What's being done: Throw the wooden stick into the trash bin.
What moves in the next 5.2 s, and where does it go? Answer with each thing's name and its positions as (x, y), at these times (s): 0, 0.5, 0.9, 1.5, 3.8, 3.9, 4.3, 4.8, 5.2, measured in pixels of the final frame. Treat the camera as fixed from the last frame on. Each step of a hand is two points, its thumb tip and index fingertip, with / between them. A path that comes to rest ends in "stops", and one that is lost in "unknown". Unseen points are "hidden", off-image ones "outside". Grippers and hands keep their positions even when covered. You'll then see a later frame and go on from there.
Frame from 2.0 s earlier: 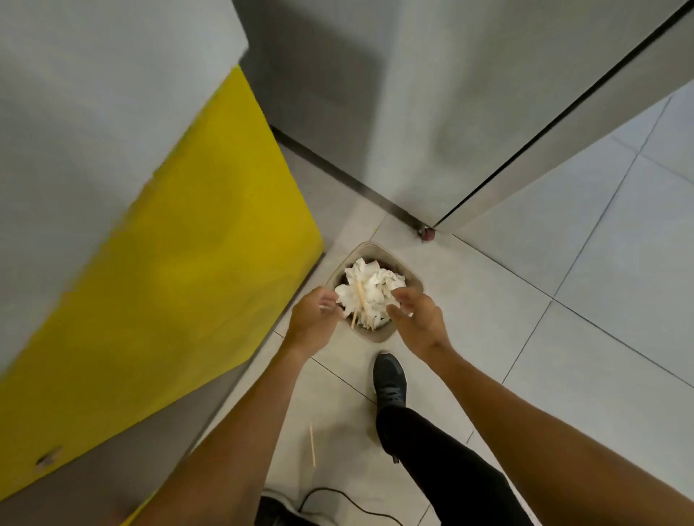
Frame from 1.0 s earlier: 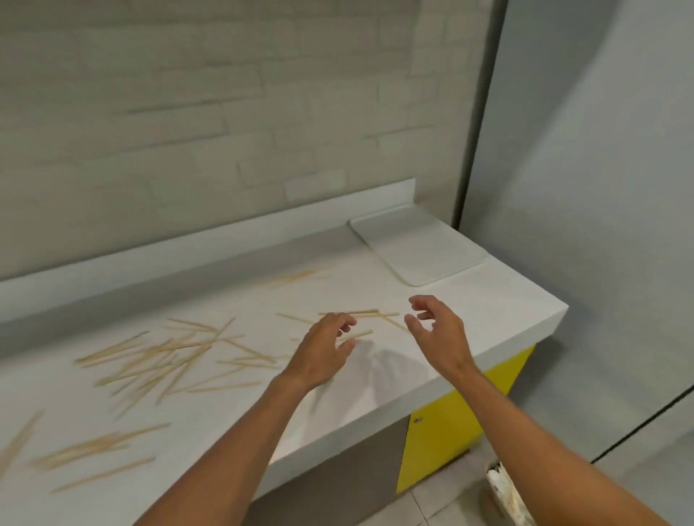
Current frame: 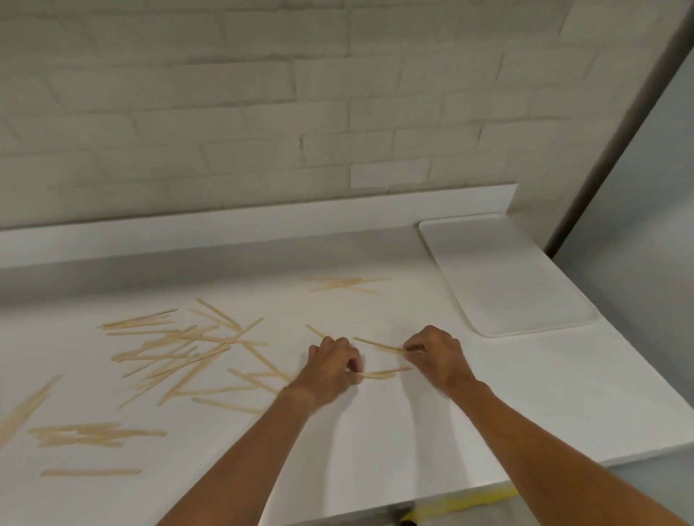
bunch of wooden sticks: (399, 349) (414, 337) (444, 358) (437, 352) hidden outside outside hidden hidden
bunch of wooden sticks: (369, 375) (356, 348) (338, 333) (339, 329) outside outside outside hidden hidden
left hand: (358, 373)/(358, 375) (331, 350)/(341, 353) (322, 343)/(323, 345) (328, 347)/(328, 349) outside outside outside outside outside/(624, 522)
right hand: (410, 353)/(405, 363) (428, 342)/(419, 341) (454, 367)/(458, 384) (442, 372)/(440, 379) unknown

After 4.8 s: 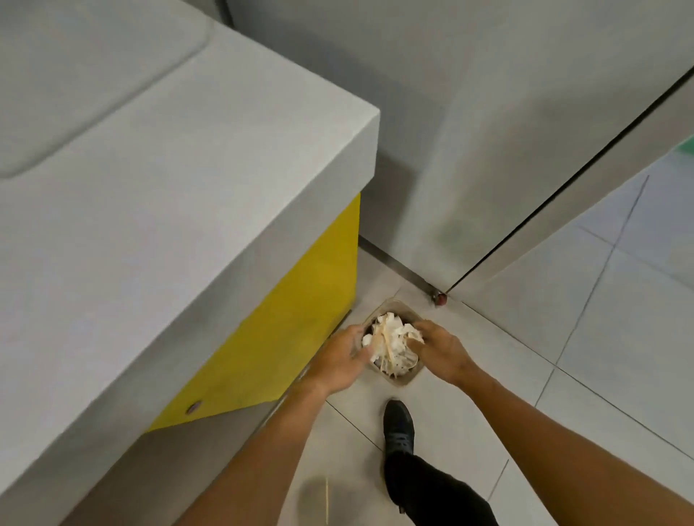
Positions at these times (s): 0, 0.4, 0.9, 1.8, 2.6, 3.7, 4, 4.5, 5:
left hand: (371, 346)/(365, 329) (277, 404)/(280, 328) unknown
right hand: (409, 340)/(409, 326) (335, 354)/(345, 306) unknown

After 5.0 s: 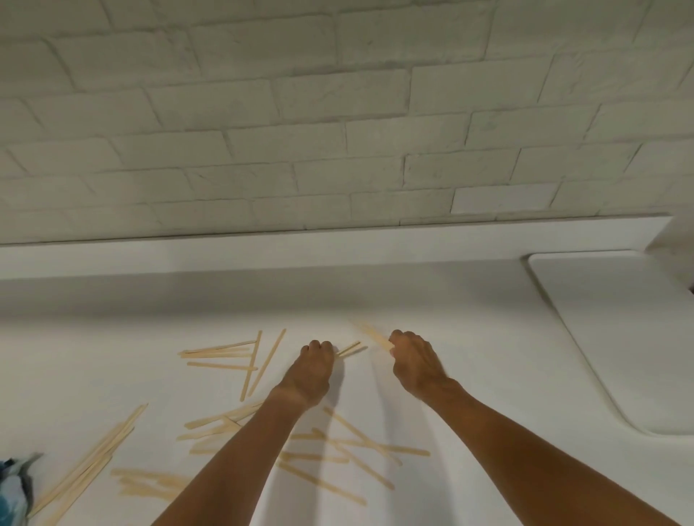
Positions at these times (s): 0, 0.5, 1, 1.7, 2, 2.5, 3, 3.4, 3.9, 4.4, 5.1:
bunch of wooden sticks: (388, 345) (395, 329) (388, 342) (426, 346) (443, 365) (500, 482) outside outside outside outside hidden
bunch of wooden sticks: (336, 356) (334, 348) (334, 349) (325, 344) (292, 352) (284, 405) outside outside outside outside hidden
left hand: (311, 366)/(328, 349) (317, 361)/(326, 348) (322, 361)/(333, 363) (322, 345)/(333, 354) (297, 329)/(307, 339) (281, 337)/(290, 370) outside outside outside outside outside
right hand: (405, 350)/(396, 349) (400, 339)/(386, 341) (389, 344)/(388, 363) (427, 353)/(421, 364) (438, 351)/(431, 365) (494, 459)/(472, 465) outside outside outside outside outside

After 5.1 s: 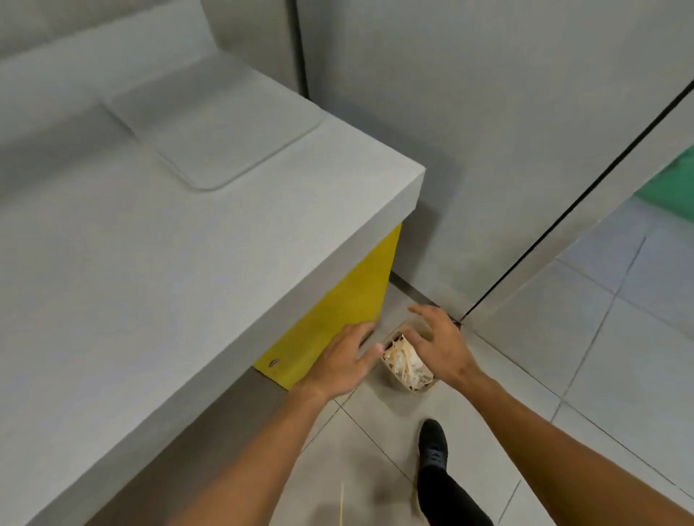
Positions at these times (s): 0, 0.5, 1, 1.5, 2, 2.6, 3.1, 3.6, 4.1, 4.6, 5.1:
bunch of wooden sticks: outside outside outside outside outside outside outside (304, 298) (481, 343) (445, 338) (430, 345)
bunch of wooden sticks: outside outside outside outside outside outside outside (68, 344) (391, 339) (411, 332) (414, 343)
left hand: (381, 344)/(373, 321) outside outside outside outside outside outside (62, 374)/(55, 398) (379, 355)/(372, 362) (406, 346)/(404, 342) (409, 350)/(402, 336)
right hand: (404, 327)/(407, 309) (60, 323)/(61, 287) outside outside outside outside outside (316, 346)/(314, 347) (494, 359)/(486, 376) (449, 339)/(448, 348) (435, 348)/(437, 339)

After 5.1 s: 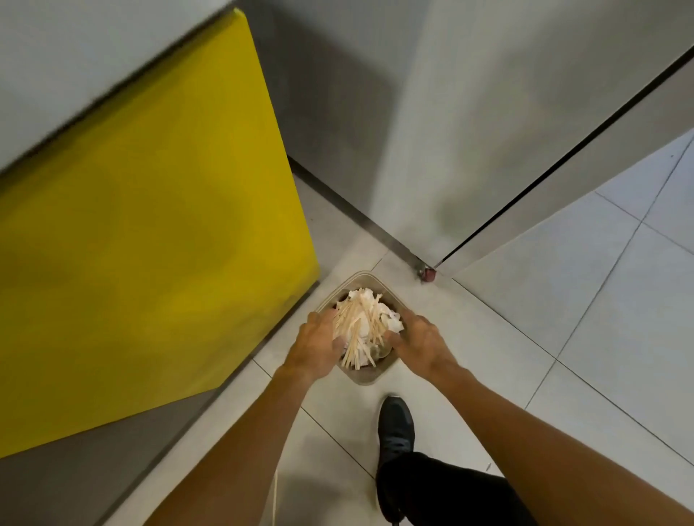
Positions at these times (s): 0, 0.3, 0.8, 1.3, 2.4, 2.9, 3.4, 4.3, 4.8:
left hand: (343, 334)/(336, 311) (327, 340)/(320, 308) unknown

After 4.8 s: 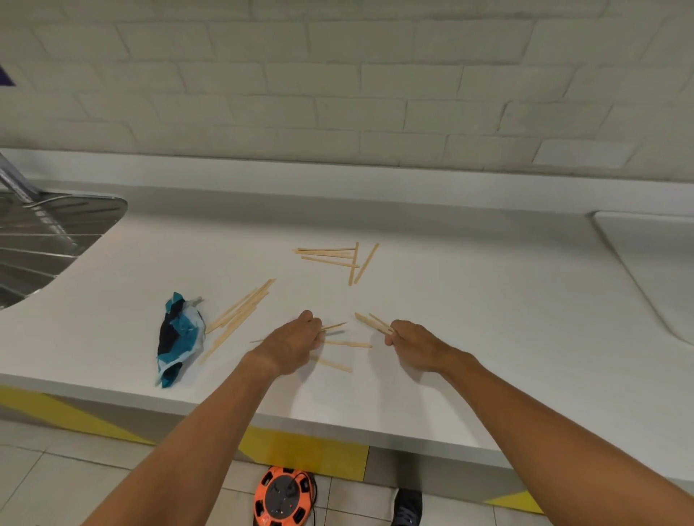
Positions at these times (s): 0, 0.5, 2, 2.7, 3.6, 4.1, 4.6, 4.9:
bunch of wooden sticks: (320, 330) (275, 328) (469, 347) outside outside hidden hidden hidden
bunch of wooden sticks: (387, 331) (343, 352) (608, 408) outside outside hidden hidden hidden
left hand: (309, 336)/(313, 341) (269, 328)/(268, 340) (459, 342)/(445, 363) outside outside outside outside (547, 372)/(550, 325)
right hand: (397, 338)/(392, 347) (324, 363)/(325, 357) (588, 384)/(571, 388) outside outside outside outside (636, 390)/(665, 355)

